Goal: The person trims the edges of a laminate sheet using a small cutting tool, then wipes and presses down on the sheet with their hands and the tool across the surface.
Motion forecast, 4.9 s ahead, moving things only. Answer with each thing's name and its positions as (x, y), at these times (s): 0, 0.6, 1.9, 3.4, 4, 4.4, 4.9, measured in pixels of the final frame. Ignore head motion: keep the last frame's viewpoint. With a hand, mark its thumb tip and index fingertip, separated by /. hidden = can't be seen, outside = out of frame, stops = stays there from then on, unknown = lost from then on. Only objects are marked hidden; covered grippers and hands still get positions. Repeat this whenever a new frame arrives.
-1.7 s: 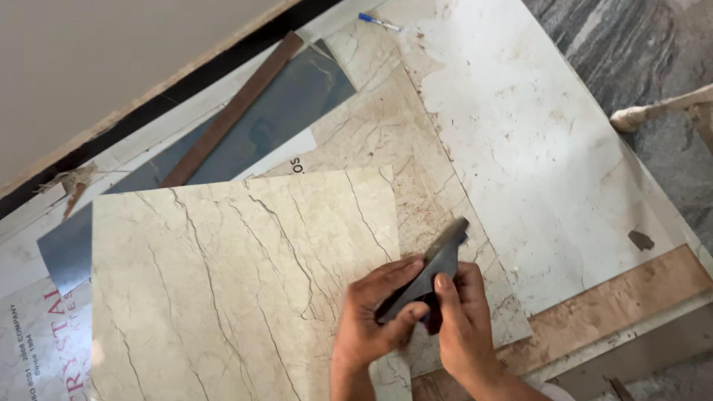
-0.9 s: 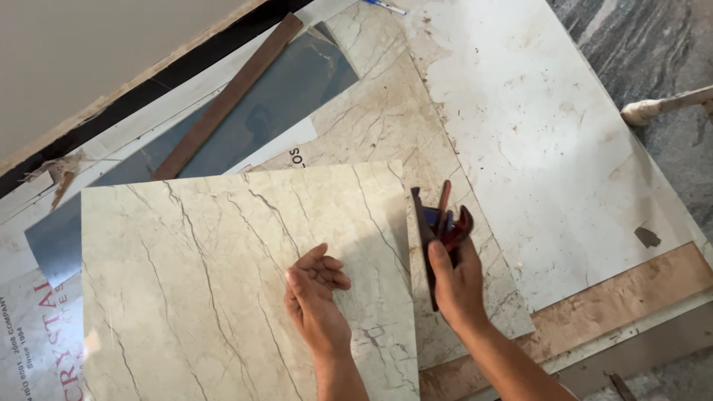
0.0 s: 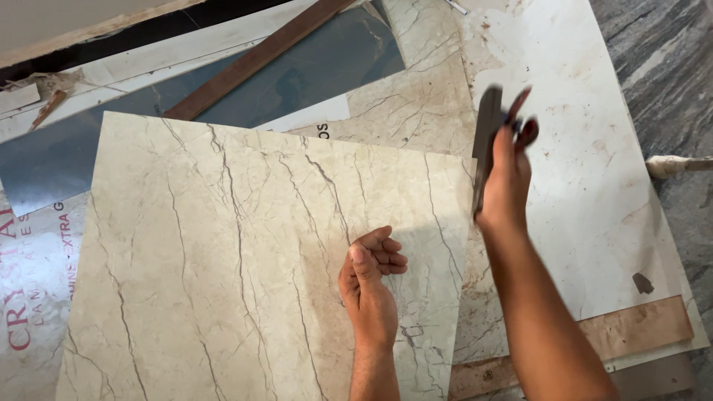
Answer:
small metal hand plane: (497, 139) (498, 118) (490, 213) (485, 273) (494, 284) outside (468, 372)
left hand: (354, 248)/(390, 232) (356, 246)/(393, 233) (363, 238)/(401, 229) (347, 248)/(392, 228) (361, 249)/(403, 221) (495, 250)/(443, 214) (439, 317)/(422, 289)
right hand: (508, 131)/(501, 124) (511, 109)/(495, 107) (495, 199)/(504, 165) (487, 275)/(505, 235) (494, 285)/(499, 243) outside/(481, 389) (464, 374)/(476, 381)

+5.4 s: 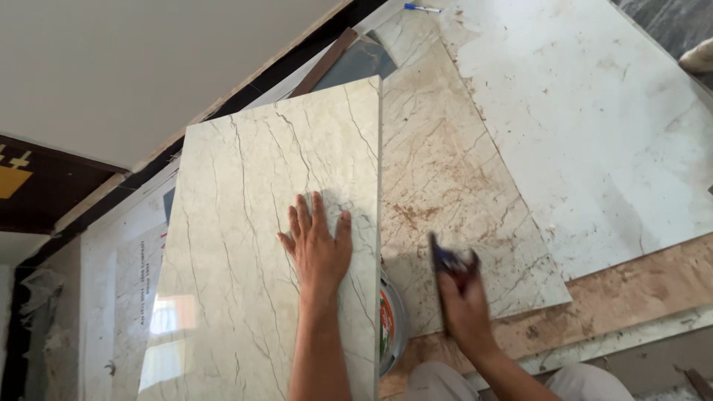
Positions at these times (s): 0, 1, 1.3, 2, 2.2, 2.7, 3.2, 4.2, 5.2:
small metal hand plane: (451, 276) (391, 164) (394, 145) (387, 47) (384, 75) (381, 77) (385, 127) (373, 87) (546, 345)
left hand: (343, 214)/(313, 195) (329, 216)/(300, 198) (333, 222)/(305, 202) (331, 216)/(304, 198) (329, 216)/(302, 198) (329, 215)/(303, 195) (326, 212)/(298, 190) (327, 210)/(303, 188) (307, 174)/(301, 179)
right hand: (446, 278)/(453, 262) (382, 158)/(402, 140) (383, 126)/(415, 117) (385, 31)/(385, 40) (381, 58)/(380, 57) (373, 62)/(375, 64) (376, 118)/(383, 120) (366, 76)/(376, 74) (542, 315)/(561, 309)

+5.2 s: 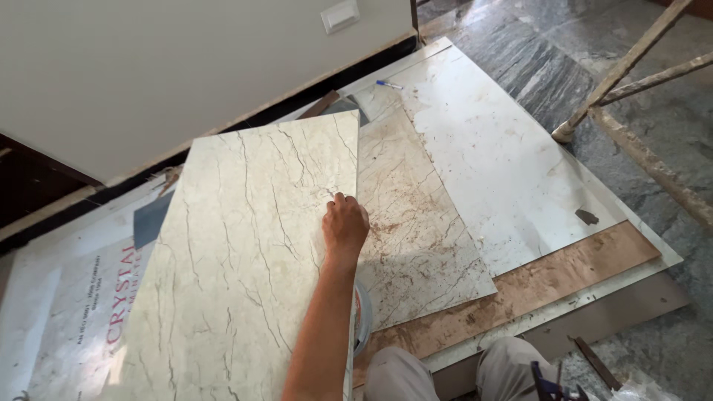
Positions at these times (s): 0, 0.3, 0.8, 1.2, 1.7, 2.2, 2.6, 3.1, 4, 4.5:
small metal hand plane: (554, 390) outside (499, 342) (388, 195) (391, 154) (384, 147) (392, 358) (575, 370) (563, 367) (557, 365)
cream marble-patterned laminated panel: (245, 301) (245, 301) (245, 301) (245, 301) (245, 301) (245, 301) (245, 301) (245, 301) (256, 255) (250, 251)
left hand: (357, 206)/(351, 211) (367, 194)/(357, 199) (335, 212)/(339, 205) (319, 197)/(331, 198) (312, 195)/(336, 195) (306, 195)/(329, 194) (313, 207)/(330, 203) (373, 281)/(364, 275) outside outside
right hand: (548, 358)/(564, 356) (560, 376)/(574, 371) (494, 343)/(499, 322) (383, 186)/(388, 198) (381, 151)/(383, 152) (377, 138)/(372, 147) (389, 352)/(400, 337) (569, 371)/(570, 391) (551, 366)/(559, 368) (550, 364)/(559, 367)

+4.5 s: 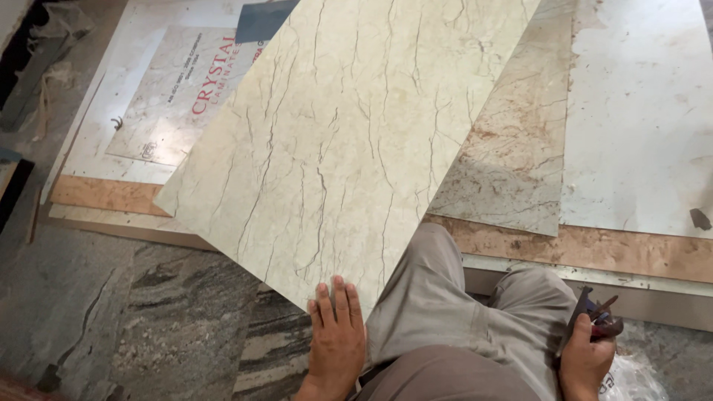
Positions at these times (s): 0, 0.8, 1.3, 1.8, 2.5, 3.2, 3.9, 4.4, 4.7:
small metal hand plane: (587, 321) (594, 347) (594, 350) (591, 349) (607, 368) (595, 377) (597, 343) (584, 300) (583, 194)
cream marble-patterned laminated panel: (356, 106) (351, 124) (343, 128) (357, 130) (340, 156) (380, 149) (377, 195) (377, 178) (359, 182)
left hand: (363, 319)/(346, 282) (232, 266)/(207, 230) (426, 192)/(434, 160) (385, 225)/(398, 195) (441, 331)/(444, 268) (573, 364)/(584, 326) (587, 177)/(567, 150) (603, 65)/(579, 66) (560, 68)/(531, 86)
right hand: (583, 316)/(586, 324) (594, 338)/(592, 347) (588, 342)/(585, 353) (591, 343)/(589, 355) (616, 371)/(601, 361) (608, 377)/(594, 367) (607, 341)/(595, 339) (594, 298)/(581, 296) (592, 192)/(581, 188)

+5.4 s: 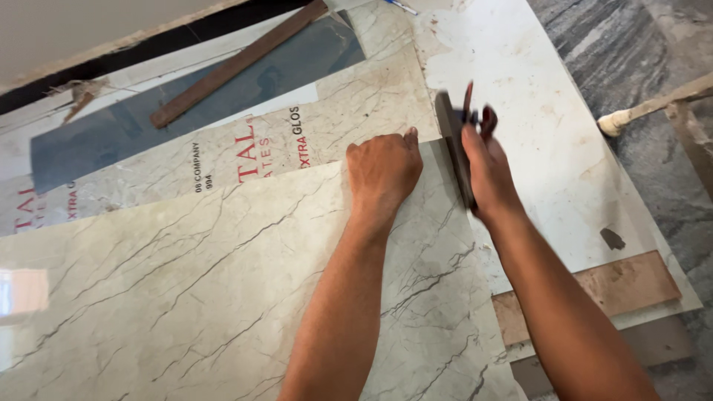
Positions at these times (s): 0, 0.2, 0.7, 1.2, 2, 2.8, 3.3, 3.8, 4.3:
small metal hand plane: (461, 143) (459, 127) (454, 126) (464, 148) (467, 156) (459, 136) (471, 179) (469, 180) (477, 196)
cream marble-patterned laminated panel: (245, 323) (241, 323) (233, 321) (233, 320) (256, 319) (234, 315) (244, 319) (277, 323) (296, 319)
right hand: (471, 130)/(451, 139) (467, 105)/(448, 116) (461, 107)/(443, 117) (470, 135)/(452, 133) (477, 142)/(459, 150) (466, 122)/(451, 136) (475, 165)/(469, 151) (477, 173)/(471, 184) (479, 186)/(471, 207)

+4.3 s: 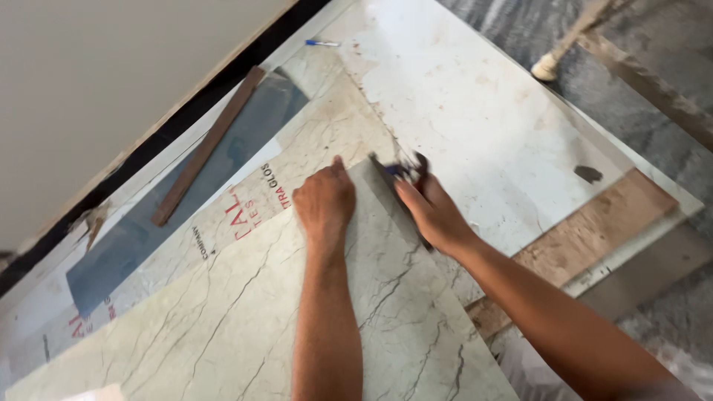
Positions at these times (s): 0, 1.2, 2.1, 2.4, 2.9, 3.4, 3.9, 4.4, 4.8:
small metal hand plane: (403, 192) outside outside outside outside outside outside outside (431, 345)
cream marble-patterned laminated panel: (267, 351) outside stops
left hand: (338, 156)/(338, 178) (511, 364)/(464, 349) outside outside outside outside outside outside outside
right hand: (399, 183)/(405, 202) outside/(581, 397) outside outside outside outside outside outside (433, 350)/(448, 357)

